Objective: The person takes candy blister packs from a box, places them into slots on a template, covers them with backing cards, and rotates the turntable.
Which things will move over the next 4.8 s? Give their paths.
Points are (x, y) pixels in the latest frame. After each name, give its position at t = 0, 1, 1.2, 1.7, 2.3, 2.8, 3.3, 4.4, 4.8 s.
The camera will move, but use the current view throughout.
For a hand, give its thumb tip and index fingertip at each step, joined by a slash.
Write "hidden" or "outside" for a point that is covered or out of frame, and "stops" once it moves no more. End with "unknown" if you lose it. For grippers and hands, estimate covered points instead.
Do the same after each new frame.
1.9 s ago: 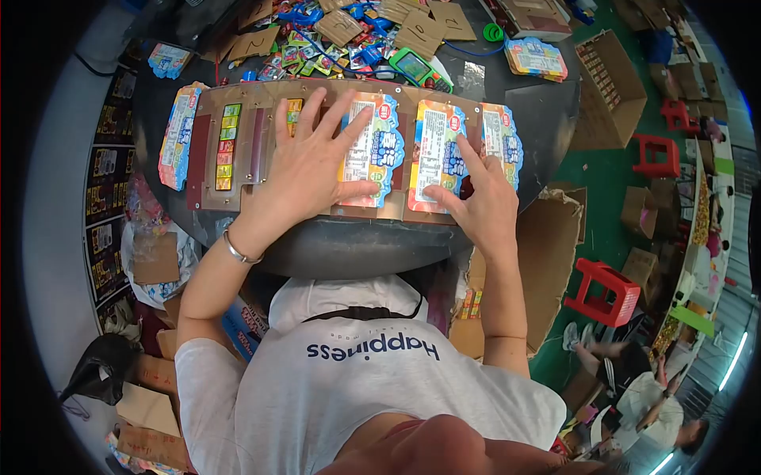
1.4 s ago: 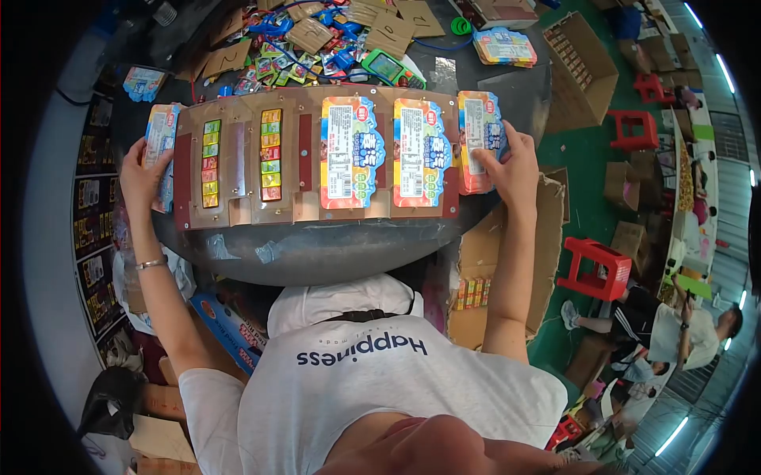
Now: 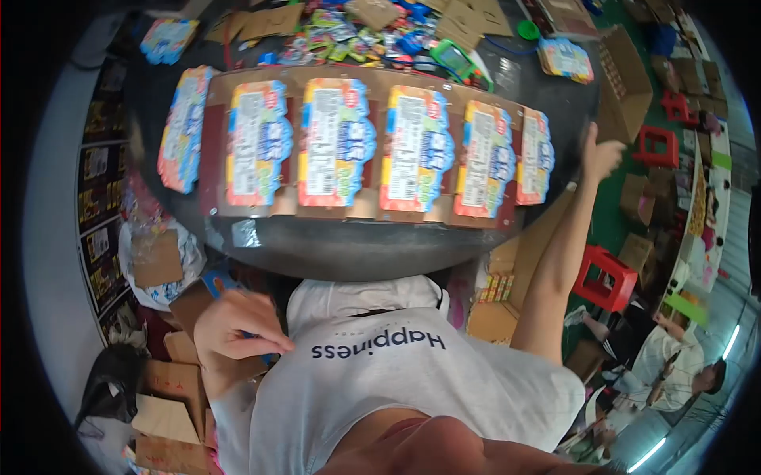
round black turntable: (363, 65) (302, 77) (289, 73) (368, 39) stops
colorful backing card: hidden hidden (530, 158) (530, 158) (530, 158) (530, 158) (530, 158) (531, 167) (540, 175)
candy blister pack: hidden hidden hidden hidden (493, 228) (486, 170) stops
candy blister pack: hidden hidden hidden hidden (455, 216) (427, 172) (405, 151) stops
candy blister pack: hidden hidden hidden hidden hidden (395, 171) (334, 160) (325, 142) (325, 142)
candy blister pack: hidden (477, 286) (480, 285) (500, 308) (431, 211) (376, 172) (303, 168) (248, 145) (247, 147)
left hand: (280, 350)/(287, 347) (161, 209)/(173, 200) (134, 178)/(147, 173) (455, 324)/(480, 288) (484, 226)/(481, 196) (426, 196)/(430, 160) (326, 170)/(337, 144) (248, 174)/(236, 118) (190, 120)/(173, 107)
right hand: (592, 127)/(623, 146) (479, 274)/(480, 266) (479, 275)/(479, 270) (514, 308)/(515, 295) (491, 218)/(491, 218) (500, 164)/(515, 170) (419, 149)/(439, 155) (528, 181)/(546, 160) (538, 186)/(569, 169)

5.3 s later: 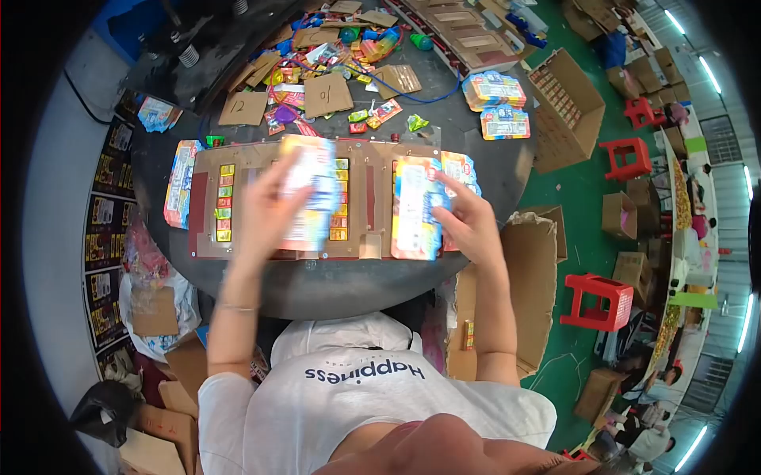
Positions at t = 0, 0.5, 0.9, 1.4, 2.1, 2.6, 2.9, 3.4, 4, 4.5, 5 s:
round black turntable: (327, 113) (327, 113) (327, 113) (327, 113) (327, 113) (324, 116) (320, 120) (291, 154) (282, 136) (328, 118) (328, 118)
colorful backing card: (417, 208) (407, 200) (401, 200) (401, 200) (401, 200) (401, 200) (401, 200) hidden hidden hidden hidden
colorful backing card: (307, 194) (347, 198) (338, 195) (338, 195) (338, 195) (338, 195) (338, 195) hidden hidden hidden hidden
colorful backing card: (460, 184) (460, 184) (461, 199) (484, 191) (282, 196) (291, 201) (269, 199) hidden hidden hidden hidden
colorful backing card: (182, 184) (182, 184) (182, 183) (157, 186) (227, 202) (224, 192) (224, 192) hidden hidden hidden hidden
candy blister pack: hidden hidden hidden hidden hidden hidden hidden hidden (468, 333) (485, 343) (360, 223)
left hand: (310, 191)/(297, 148) (349, 245)/(346, 177) (172, 166)/(165, 165) (158, 187)/(152, 160) (236, 233)/(227, 177) (284, 233)/(280, 177) (265, 349)/(271, 345) (263, 330)/(285, 308) (137, 228)/(149, 231) (459, 356)/(476, 307) (393, 226)/(393, 214)
right hand: (436, 214)/(439, 176) (402, 238)/(423, 178) (472, 199)/(489, 180) (495, 203)/(506, 181) (280, 225)/(283, 167) (524, 152)/(548, 153) (520, 158)/(514, 157) (480, 300)/(480, 292) (465, 321)/(465, 320) (501, 343)/(496, 322) (421, 200)/(424, 208)

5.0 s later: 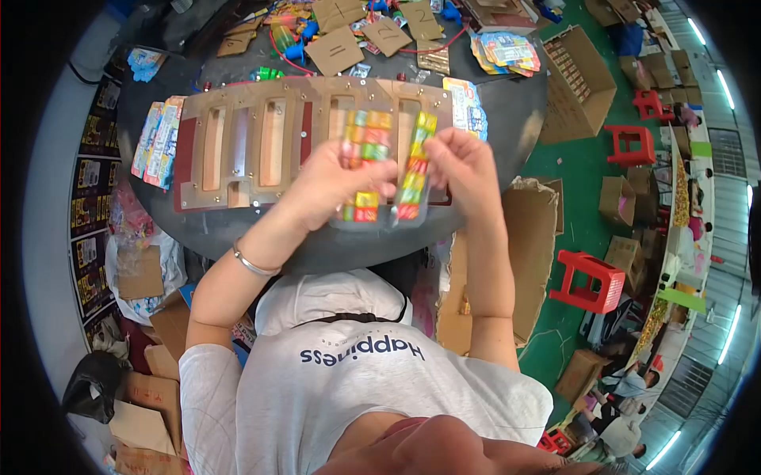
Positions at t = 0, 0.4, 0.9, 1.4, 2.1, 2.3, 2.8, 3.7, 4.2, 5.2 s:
colorful backing card: (467, 113) (467, 113) (467, 113) (467, 113) (467, 113) (467, 113) (471, 125) (431, 148) (416, 142) (394, 136)
colorful backing card: (147, 140) (147, 140) (147, 140) (147, 140) (151, 136) (150, 138) (138, 154) (333, 130) (351, 134) (329, 125)
colorful backing card: hidden hidden hidden hidden hidden hidden hidden (468, 105) (468, 105) (285, 143)
colorful backing card: hidden hidden hidden hidden hidden hidden hidden (166, 127) (166, 127) (196, 153)
candy blister pack: (416, 167) (407, 139) (395, 127) (395, 127) (395, 127) (395, 127) (395, 127) hidden hidden hidden
candy blister pack: (373, 166) (356, 138) (333, 137) (319, 120) (319, 120) (319, 120) (319, 120) hidden hidden hidden
candy blister pack: hidden (330, 139) (261, 134) (263, 133) (259, 136) (262, 135) (271, 130) stops
candy blister pack: (353, 166) (315, 142) (239, 146) (218, 133) (212, 147) (212, 147) (212, 147) (212, 147) (212, 147) hidden
left hand: (391, 169)/(392, 157) (354, 149)/(357, 127) (258, 143)/(263, 125) (215, 114)/(217, 126) (148, 126)/(134, 117) (151, 137)/(122, 128) (139, 146)/(127, 150) (331, 133)/(323, 93) (350, 185)/(353, 117) (189, 135)/(185, 111)
right hand: (424, 143)/(427, 154) (409, 125)/(421, 134) (342, 123)/(363, 133) (269, 127)/(296, 137) (349, 150)/(338, 100) (269, 183)/(253, 128) (464, 132)/(487, 117) (452, 150)/(457, 112) (418, 175)/(439, 121) (318, 140)/(316, 108)

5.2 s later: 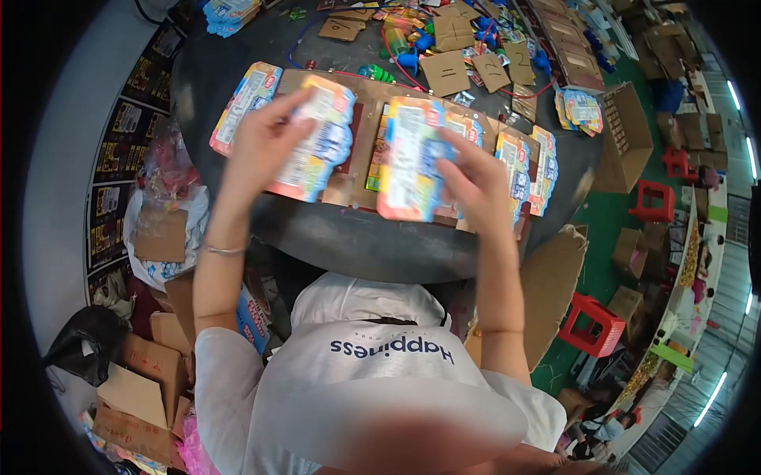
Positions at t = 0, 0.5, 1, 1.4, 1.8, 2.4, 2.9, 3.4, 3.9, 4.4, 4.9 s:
round black turntable: (404, 71) (404, 71) (404, 71) (393, 104) (351, 98) (341, 67) (420, 79) stops
colorful backing card: (414, 159) (390, 148) (405, 148) (405, 148) hidden hidden hidden hidden hidden hidden hidden
colorful backing card: (313, 139) (322, 135) (338, 129) (338, 129) hidden hidden hidden hidden hidden hidden hidden
candy blister pack: hidden hidden hidden hidden hidden hidden hidden hidden (507, 194) (520, 180) (520, 180)
candy blister pack: hidden hidden hidden hidden hidden hidden hidden hidden (422, 172) (450, 184) (437, 164)
candy blister pack: hidden hidden hidden hidden hidden hidden hidden hidden hidden (425, 184) (379, 162)
candy blister pack: hidden hidden hidden hidden hidden (481, 318) (491, 324) (497, 281) (403, 177) (413, 185) (345, 163)
left hand: (303, 115)/(300, 87) (324, 157)/(321, 102) (306, 266)/(334, 245) (256, 232)/(264, 221) (308, 267)/(339, 248) (168, 137)/(180, 139) (478, 296)/(476, 273) (514, 307)/(516, 296) (438, 182)/(451, 167) (457, 190)/(459, 176) (379, 164)/(385, 146)
right hand: (448, 167)/(450, 135) (399, 158)/(414, 130) (577, 159)/(621, 176) (581, 189)/(571, 187) (516, 274)/(513, 273) (484, 310)/(483, 307) (495, 321)/(497, 317) (528, 282)/(542, 241) (509, 178)/(511, 188) (471, 179)/(468, 187) (432, 160)/(449, 169)

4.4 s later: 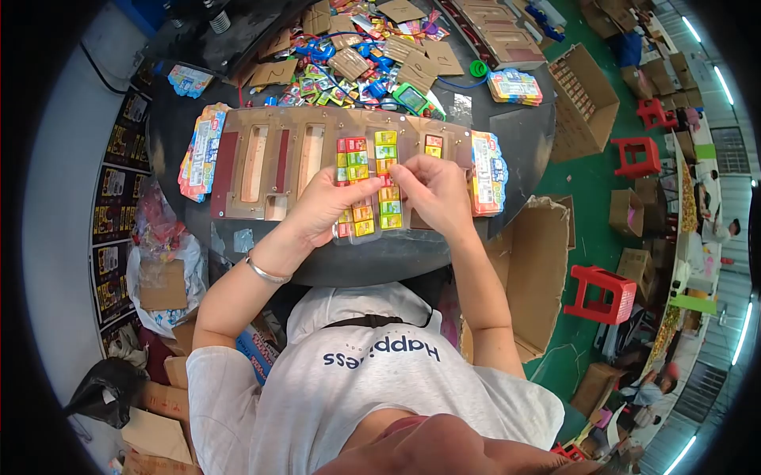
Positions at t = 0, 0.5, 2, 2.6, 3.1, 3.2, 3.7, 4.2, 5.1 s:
colorful backing card: (489, 172) (489, 172) (496, 168) (438, 175) stops
colorful backing card: (203, 151) (203, 151) (206, 146) (194, 143) (381, 152) (384, 160) (385, 166) (373, 166) (373, 166)
colorful backing card: hidden hidden hidden (489, 154) (489, 154) (489, 154) (487, 162) (467, 152) (312, 161)
colorful backing card: hidden hidden hidden hidden (231, 137) (231, 137) (231, 137) (205, 153) (205, 150)
candy blister pack: (388, 180) (371, 166) (372, 167) (372, 167) hidden hidden hidden hidden hidden
candy blister pack: (360, 185) (318, 176) (314, 153) (314, 153) (314, 153) (314, 153) (314, 153) (314, 153) hidden
candy blister pack: (344, 188) (286, 183) (255, 162) stops
left hand: (377, 181)/(382, 170) (308, 177)/(315, 161) (202, 141)/(183, 133) (192, 130)/(178, 105) (383, 164)/(380, 122) (393, 166)/(384, 126) (379, 200)/(383, 144) (208, 145)/(196, 136) (206, 143)/(195, 133)
right hand: (395, 170)/(398, 178) (354, 161)/(375, 167) (499, 181)/(519, 164) (439, 191)/(456, 147) (507, 173)/(527, 155) (507, 173)/(526, 155) (484, 187)/(499, 160) (501, 164)/(525, 139) (459, 144)/(470, 110)

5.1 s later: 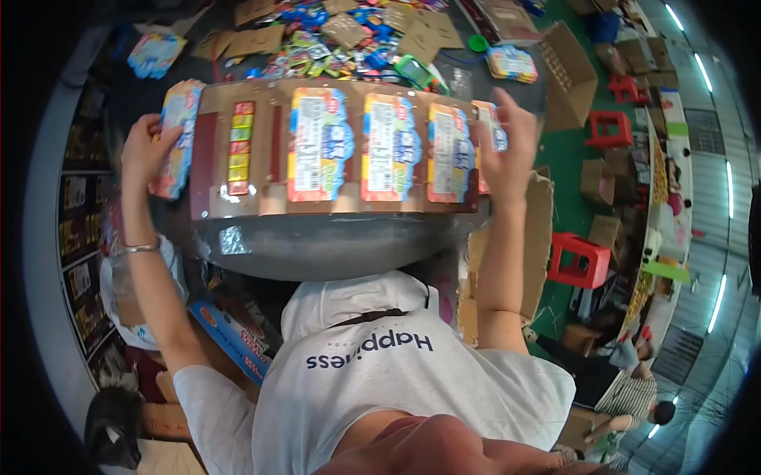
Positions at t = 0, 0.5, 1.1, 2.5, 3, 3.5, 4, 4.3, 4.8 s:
round black turntable: (339, 65) (339, 65) (325, 72) (343, 83) (337, 69) stops
colorful backing card: (176, 138) (158, 131) (246, 143) hidden hidden hidden hidden hidden hidden
candy blister pack: hidden hidden hidden hidden hidden hidden hidden (496, 207) (447, 153)
candy blister pack: hidden hidden hidden (529, 266) (503, 273) (489, 276) (519, 285) (488, 205) (381, 138)
left hand: (176, 129)/(162, 119) (150, 127)/(136, 99) (252, 148)/(238, 115) (117, 163)/(130, 173) (239, 200)/(220, 174) (503, 252)/(488, 235) (517, 309)/(518, 287) (500, 235)/(496, 216) (399, 164)/(399, 142)
right hand: (482, 126)/(499, 93) (533, 131)/(564, 117) (538, 101)/(524, 103) (484, 210)/(484, 203) (484, 267)/(482, 258) (475, 276)/(474, 271) (530, 290)/(530, 267) (497, 209)/(500, 210) (449, 143)/(457, 150)

